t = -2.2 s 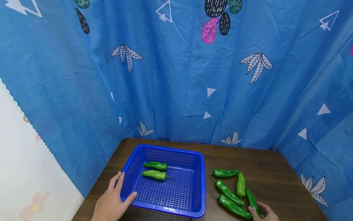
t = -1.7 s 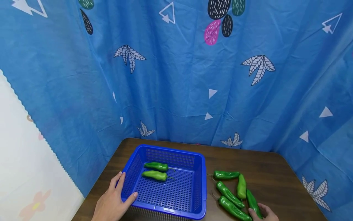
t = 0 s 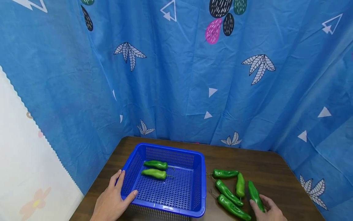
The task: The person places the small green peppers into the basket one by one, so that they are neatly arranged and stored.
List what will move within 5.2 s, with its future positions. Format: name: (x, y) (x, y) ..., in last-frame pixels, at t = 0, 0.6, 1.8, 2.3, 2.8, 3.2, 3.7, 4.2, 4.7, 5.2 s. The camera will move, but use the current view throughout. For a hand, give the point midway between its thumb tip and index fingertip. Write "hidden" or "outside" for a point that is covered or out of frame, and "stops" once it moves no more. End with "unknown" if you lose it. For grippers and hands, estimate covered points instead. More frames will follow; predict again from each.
dark green pepper: (255, 195) (250, 186) (230, 170) (220, 160) (206, 153) (197, 153) (187, 151) (178, 151) (170, 152) (161, 153)
right hand: (258, 200) (254, 191) (234, 176) (222, 165) (207, 157) (198, 158) (187, 155) (179, 155) (171, 156) (161, 157)

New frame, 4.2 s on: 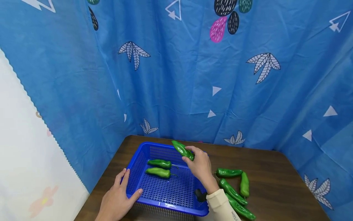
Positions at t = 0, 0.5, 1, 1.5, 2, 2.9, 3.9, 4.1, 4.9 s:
dark green pepper: (183, 150) (174, 151) (165, 152) (159, 154) (158, 158) (158, 164) (159, 166) stops
right hand: (183, 154) (175, 155) (166, 156) (160, 157) (159, 162) (158, 167) (160, 169) (160, 168) (160, 165)

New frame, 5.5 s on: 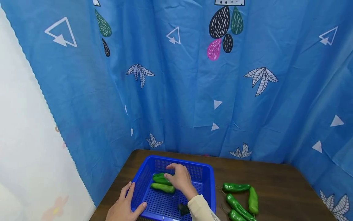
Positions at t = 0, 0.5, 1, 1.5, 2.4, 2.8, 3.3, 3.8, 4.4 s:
right hand: (164, 173) (165, 165) (175, 159) (190, 156) (219, 160) (230, 164) (241, 171) (247, 182) (252, 192)

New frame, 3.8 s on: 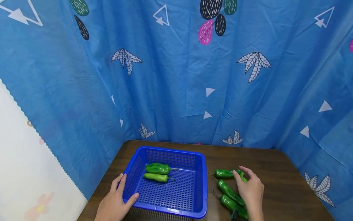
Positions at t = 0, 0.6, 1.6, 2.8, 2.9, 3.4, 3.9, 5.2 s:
light green pepper: (243, 178) (245, 182) (243, 183) (244, 183) (244, 183) (247, 184) (252, 178) (225, 156)
right hand: (238, 170) (243, 179) (244, 187) (247, 188) (247, 189) (251, 190) (258, 184) (235, 161)

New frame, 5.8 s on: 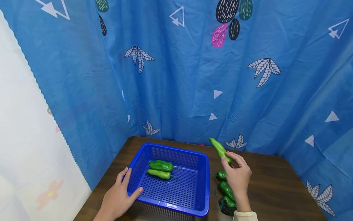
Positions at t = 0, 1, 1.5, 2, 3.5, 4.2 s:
light green pepper: (220, 150) (187, 144) (175, 146) (166, 150) (162, 162) (161, 164)
right hand: (225, 156) (190, 150) (178, 151) (168, 153) (164, 164) (164, 164)

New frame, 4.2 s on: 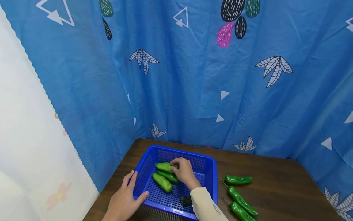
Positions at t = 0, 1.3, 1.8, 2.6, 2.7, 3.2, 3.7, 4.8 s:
right hand: (169, 167) (172, 163) (174, 158) (181, 152) (183, 151) (193, 149) (206, 152) (234, 182)

